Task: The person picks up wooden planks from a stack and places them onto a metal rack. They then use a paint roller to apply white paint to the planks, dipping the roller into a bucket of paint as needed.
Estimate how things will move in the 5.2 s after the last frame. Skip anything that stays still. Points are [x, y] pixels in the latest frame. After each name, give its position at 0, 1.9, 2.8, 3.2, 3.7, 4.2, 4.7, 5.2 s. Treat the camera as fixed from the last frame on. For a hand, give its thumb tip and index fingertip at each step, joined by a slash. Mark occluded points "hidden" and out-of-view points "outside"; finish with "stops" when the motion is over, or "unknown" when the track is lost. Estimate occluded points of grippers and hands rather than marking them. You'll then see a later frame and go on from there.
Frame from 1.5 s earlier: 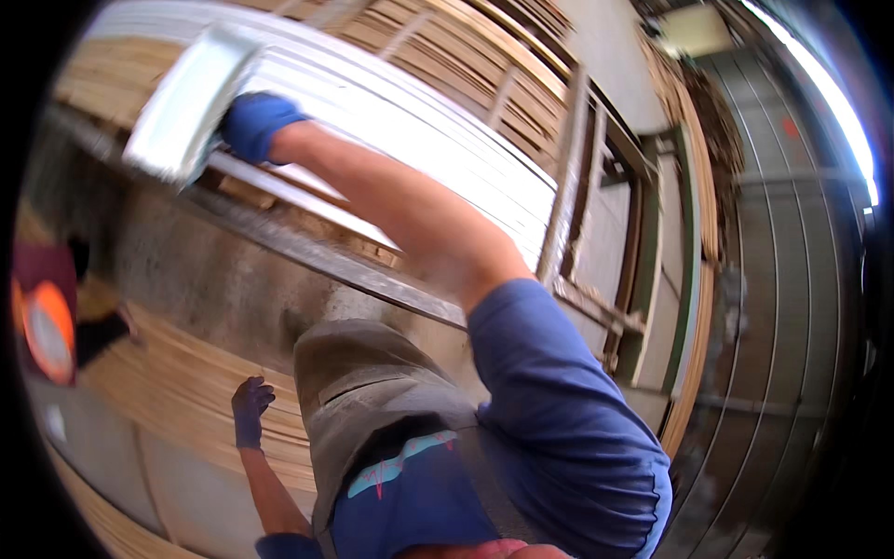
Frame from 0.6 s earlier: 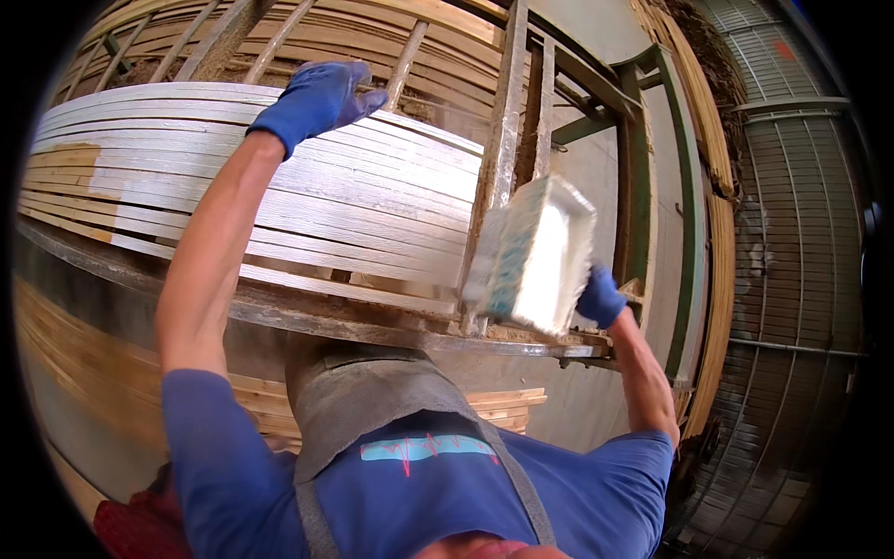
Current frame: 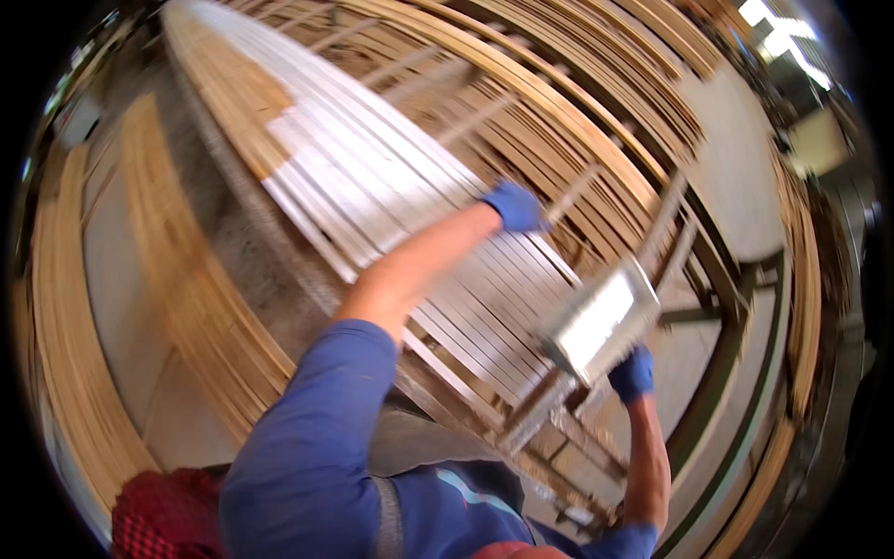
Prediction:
teal box-shaped paint roller with handle: [601, 321] [205, 34] [380, 127] [475, 229] [352, 215] [216, 74] [250, 108] [280, 87]
left hand: [545, 221]/[526, 219] [154, 225]/[158, 223] [186, 211]/[189, 221] [183, 226]/[185, 235] [174, 260]/[175, 270] [168, 242]/[170, 247] [171, 218]/[175, 219] [151, 217]/[154, 224]
right hand: [603, 355]/[603, 344] [206, 41]/[213, 40] [374, 149]/[382, 148] [464, 265]/[472, 249] [339, 243]/[347, 234] [222, 95]/[224, 98] [244, 127]/[247, 130] [266, 102]/[273, 101]

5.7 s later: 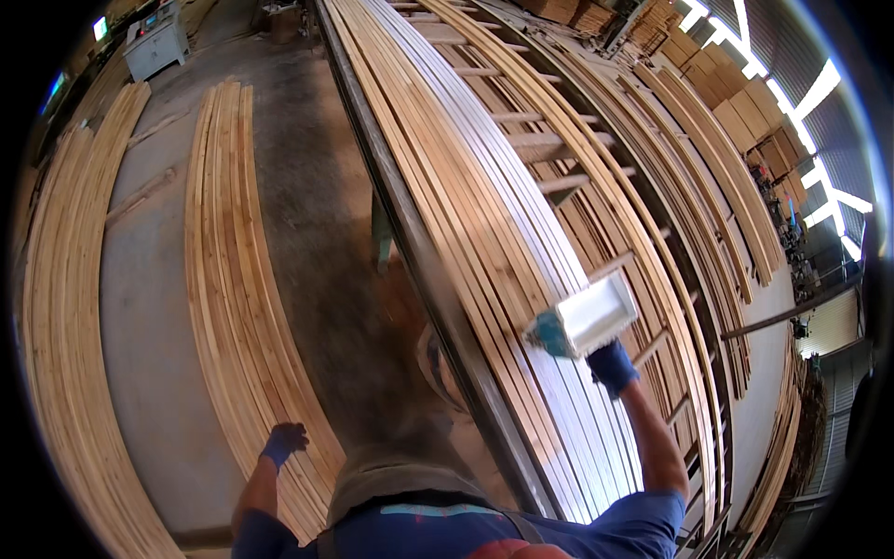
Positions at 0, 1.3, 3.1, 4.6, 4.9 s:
teal box-shaped paint roller with handle: [584, 317] [356, 15] hidden [413, 65] [388, 35]
left hand: [306, 441]/[306, 438] [221, 201]/[224, 216] [272, 205]/[272, 209] [265, 138]/[267, 143] [260, 120]/[262, 125]
right hand: [585, 342]/[584, 336] [350, 28]/[353, 29] [575, 487]/[577, 488] [408, 73]/[412, 79] [387, 42]/[388, 43]

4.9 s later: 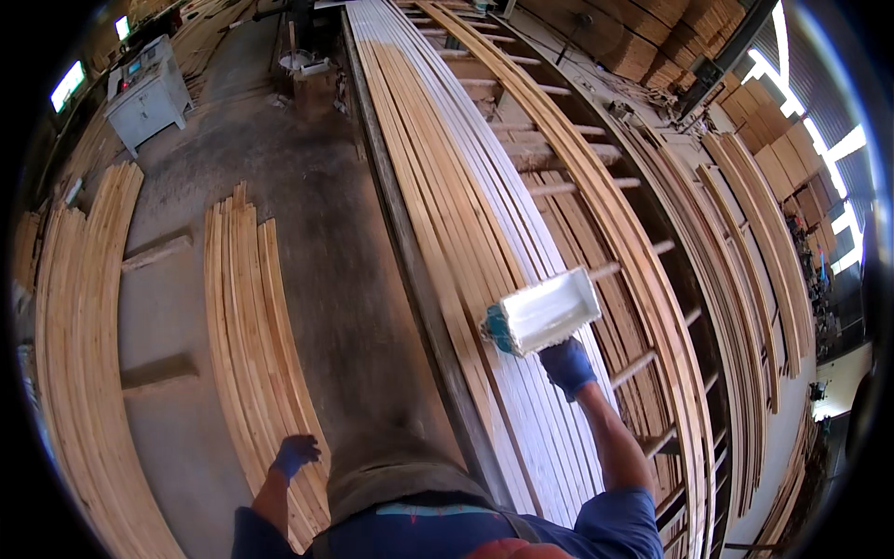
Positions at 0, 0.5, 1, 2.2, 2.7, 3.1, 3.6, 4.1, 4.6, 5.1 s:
teal box-shaped paint roller with handle: [543, 313] [465, 134] [428, 56] [392, 59] [425, 148] [521, 378] [558, 517] [563, 318] [473, 133] [436, 68]
left hand: [314, 440]/[320, 442] [264, 335]/[273, 346] [261, 255]/[266, 263] [229, 243]/[235, 255] [261, 292]/[265, 303] [298, 303]/[299, 310] [289, 322]/[288, 330] [254, 289]/[253, 300] [257, 240]/[259, 243] [260, 211]/[264, 221]
right hand: [544, 348]/[544, 344] [459, 148]/[466, 158] [422, 61]/[425, 66] [385, 65]/[388, 69] [425, 173]/[427, 180] [521, 427]/[524, 430] [551, 549]/[560, 541] [562, 359]/[559, 370] [464, 151]/[472, 161] [427, 77]/[430, 90]

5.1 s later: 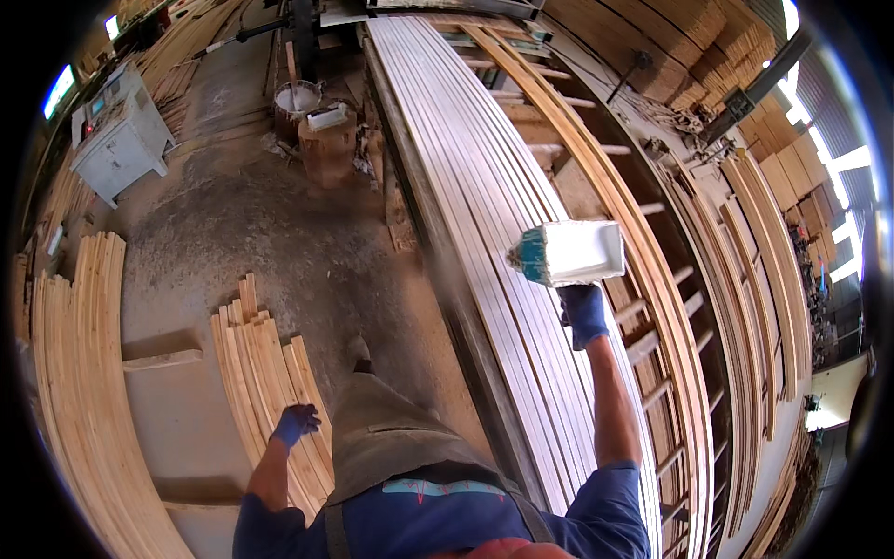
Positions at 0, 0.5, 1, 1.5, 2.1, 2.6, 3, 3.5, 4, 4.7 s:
teal box-shaped paint roller with handle: [570, 253] [481, 149] [423, 71] [350, 81] [333, 121] [325, 95] [326, 94] [326, 94] hidden hidden
left hand: [311, 405]/[317, 413] [252, 316]/[261, 327] [258, 253]/[265, 266] [255, 222]/[262, 229] [228, 202]/[233, 212] [239, 181]/[242, 185] [290, 163]/[286, 168] [311, 160]/[312, 164] [289, 166]/[289, 171] [301, 164]/[305, 167]
right hand: [561, 278]/[561, 297] [477, 169]/[480, 190] [413, 79]/[418, 92] [345, 89]/[349, 88] [333, 132]/[338, 136] [330, 119]/[335, 123] [381, 95]/[382, 97] [526, 115]/[532, 119] [554, 124]/[556, 129] [505, 144]/[501, 158]

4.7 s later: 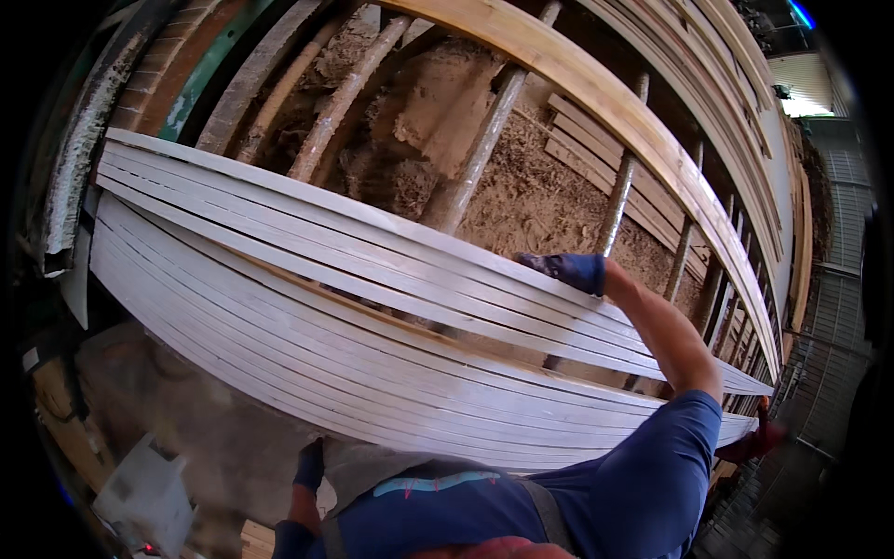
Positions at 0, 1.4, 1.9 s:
bunch of long white-coated wooden planks: [440, 277] [579, 139] [598, 152]
left hand: [322, 444]/[323, 437] [302, 442]/[299, 439] [306, 434]/[303, 430]
right hand: [528, 266]/[523, 267] [589, 154]/[577, 143] [593, 173]/[586, 161]

